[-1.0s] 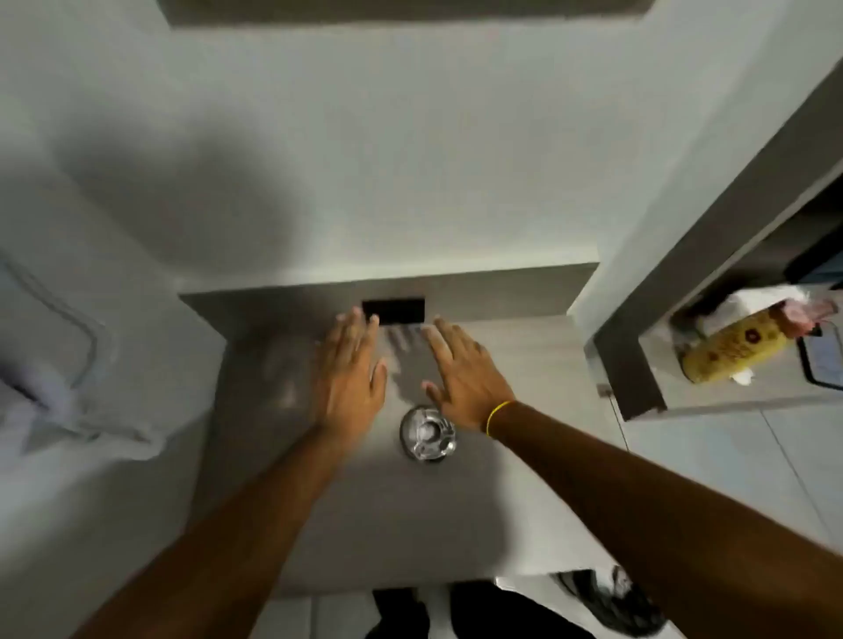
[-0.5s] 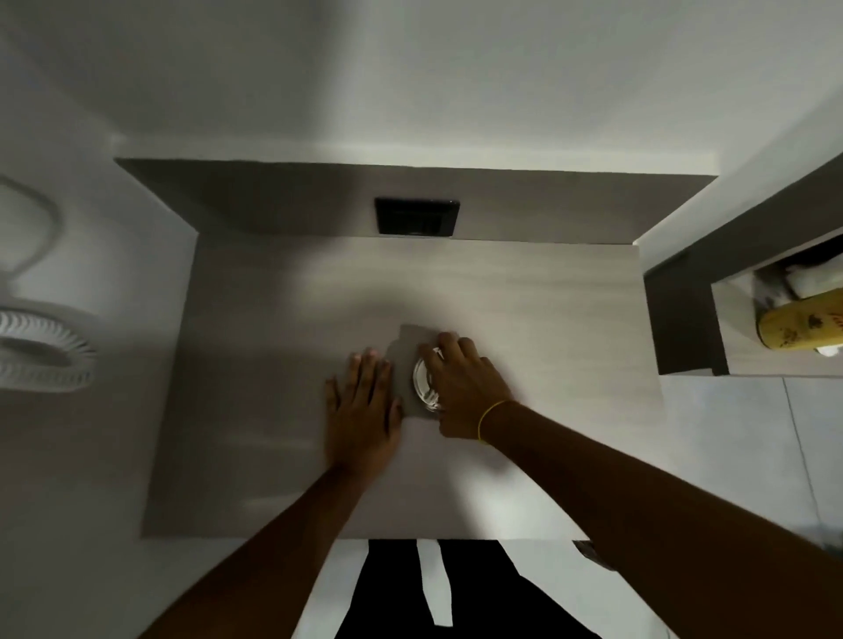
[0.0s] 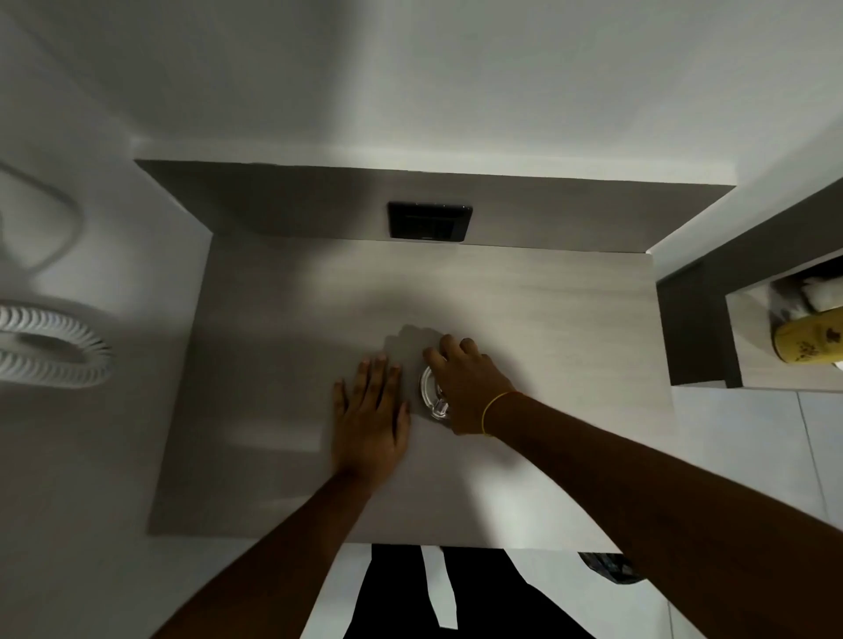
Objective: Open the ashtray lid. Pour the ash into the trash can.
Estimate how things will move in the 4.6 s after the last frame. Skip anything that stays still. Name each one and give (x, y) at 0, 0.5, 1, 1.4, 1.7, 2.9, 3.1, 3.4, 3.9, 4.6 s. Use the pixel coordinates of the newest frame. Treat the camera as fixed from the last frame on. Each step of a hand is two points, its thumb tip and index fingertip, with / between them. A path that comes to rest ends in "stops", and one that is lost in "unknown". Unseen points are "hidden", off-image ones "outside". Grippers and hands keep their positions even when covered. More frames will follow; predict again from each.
round metal ashtray lid: (452, 389) (484, 387) (532, 388) (544, 384) stops
round metal ashtray bowl: (452, 386) (452, 386) (452, 386) (452, 386) (448, 388) (740, 593) (693, 565) (654, 540) (640, 525) (638, 527)
left hand: (402, 403)/(391, 367) (401, 403)/(391, 366) (399, 404)/(389, 367) (400, 403)/(390, 365) (400, 404)/(389, 366) (655, 559)/(669, 553) (648, 558)/(658, 553) (660, 564)/(657, 558) (657, 561)/(660, 560) (653, 560)/(658, 556)
right hand: (450, 423)/(432, 356) (483, 427)/(471, 349) (519, 431)/(521, 351) (507, 413)/(515, 350) (473, 389)/(469, 359) (747, 619)/(781, 611) (696, 567)/(721, 551) (652, 552)/(662, 515) (641, 547)/(641, 505) (641, 535)/(639, 518)

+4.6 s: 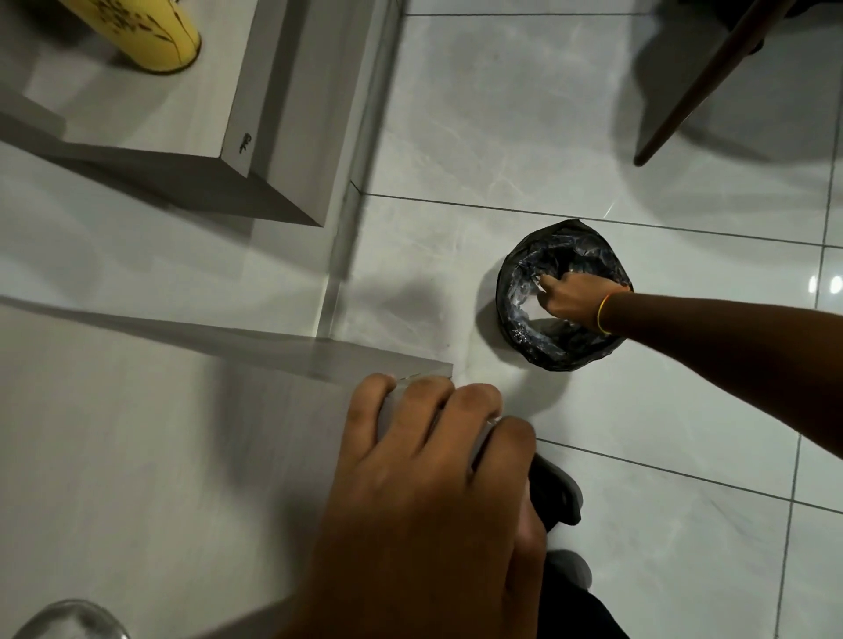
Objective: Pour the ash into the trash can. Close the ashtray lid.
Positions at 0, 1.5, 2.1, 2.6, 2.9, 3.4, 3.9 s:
round metal ashtray lid: (71, 624) (71, 624) (71, 624) outside outside outside outside
round metal ashtray bowl: (552, 290) outside outside outside outside hidden hidden
left hand: (511, 494)/(512, 461) outside outside outside outside outside outside
right hand: (563, 291)/(541, 283) outside outside outside outside outside outside

